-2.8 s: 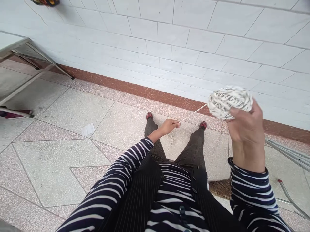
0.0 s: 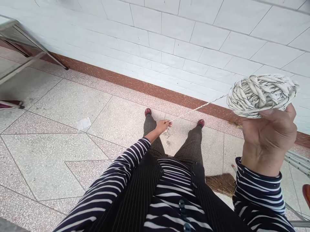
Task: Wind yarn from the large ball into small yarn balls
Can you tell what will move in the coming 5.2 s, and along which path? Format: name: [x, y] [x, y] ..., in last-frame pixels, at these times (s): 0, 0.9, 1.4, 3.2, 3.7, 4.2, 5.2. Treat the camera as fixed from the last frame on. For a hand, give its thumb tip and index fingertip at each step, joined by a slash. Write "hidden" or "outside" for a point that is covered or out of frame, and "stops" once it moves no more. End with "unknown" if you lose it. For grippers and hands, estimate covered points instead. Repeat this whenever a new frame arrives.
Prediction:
white and grey yarn ball: [262, 95] [267, 105] [288, 108] hidden [217, 103] [212, 117] [289, 96]
left hand: [168, 124]/[172, 125] [164, 124]/[167, 122] [166, 125]/[167, 128] [152, 114]/[153, 116] [186, 110]/[189, 106] [180, 124]/[179, 130] [168, 138]/[171, 135]
right hand: [254, 111]/[276, 89] [260, 115]/[279, 103] [280, 126]/outside unknown

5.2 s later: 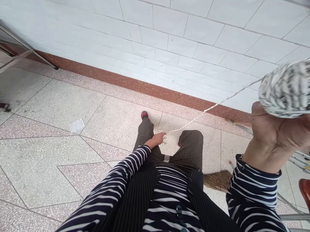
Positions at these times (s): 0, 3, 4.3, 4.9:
white and grey yarn ball: [287, 89] hidden [200, 112] [206, 105]
left hand: [165, 138]/[167, 135] [172, 134]/[175, 127] [174, 120]/[176, 115] [180, 135]/[178, 140]

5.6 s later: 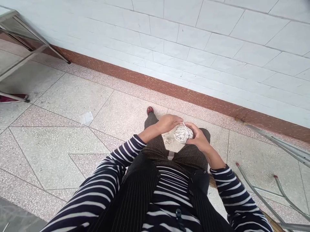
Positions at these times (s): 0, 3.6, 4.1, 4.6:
white and grey yarn ball: [183, 133] hidden [240, 45] [217, 70]
left hand: [181, 122]/[181, 125] [178, 128]/[181, 131] [179, 128]/[178, 129] [182, 125]/[180, 125]

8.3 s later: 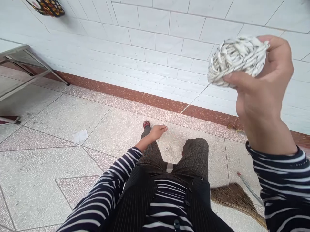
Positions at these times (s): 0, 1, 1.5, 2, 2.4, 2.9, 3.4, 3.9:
white and grey yarn ball: hidden [263, 38] [247, 60] [259, 51] [223, 77] [219, 85] [207, 95] [184, 137]
left hand: [168, 129]/[166, 133] [173, 122]/[171, 127] [176, 153]/[174, 156] [180, 125]/[180, 129] [173, 142]/[172, 143] [182, 128]/[182, 133] [187, 133]/[186, 139] [182, 127]/[182, 130]

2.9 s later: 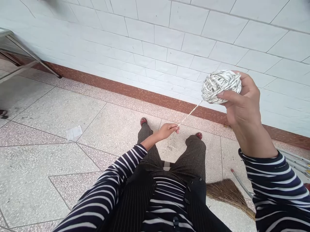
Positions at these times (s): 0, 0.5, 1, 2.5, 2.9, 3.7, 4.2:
white and grey yarn ball: [221, 86] [207, 96] [181, 136] [191, 147] [198, 144] [225, 131] [236, 123]
left hand: [180, 127]/[180, 132] [185, 133]/[183, 139] [180, 126]/[180, 130] [181, 137]/[183, 139] [178, 145]/[182, 137] [174, 138]/[173, 140] [173, 139]/[171, 130]
right hand: [217, 93]/[230, 75] [200, 104]/[209, 86] [183, 143]/[182, 130] [194, 148]/[187, 138] [201, 144]/[193, 131] [231, 132]/[224, 123] [250, 127]/[243, 118]

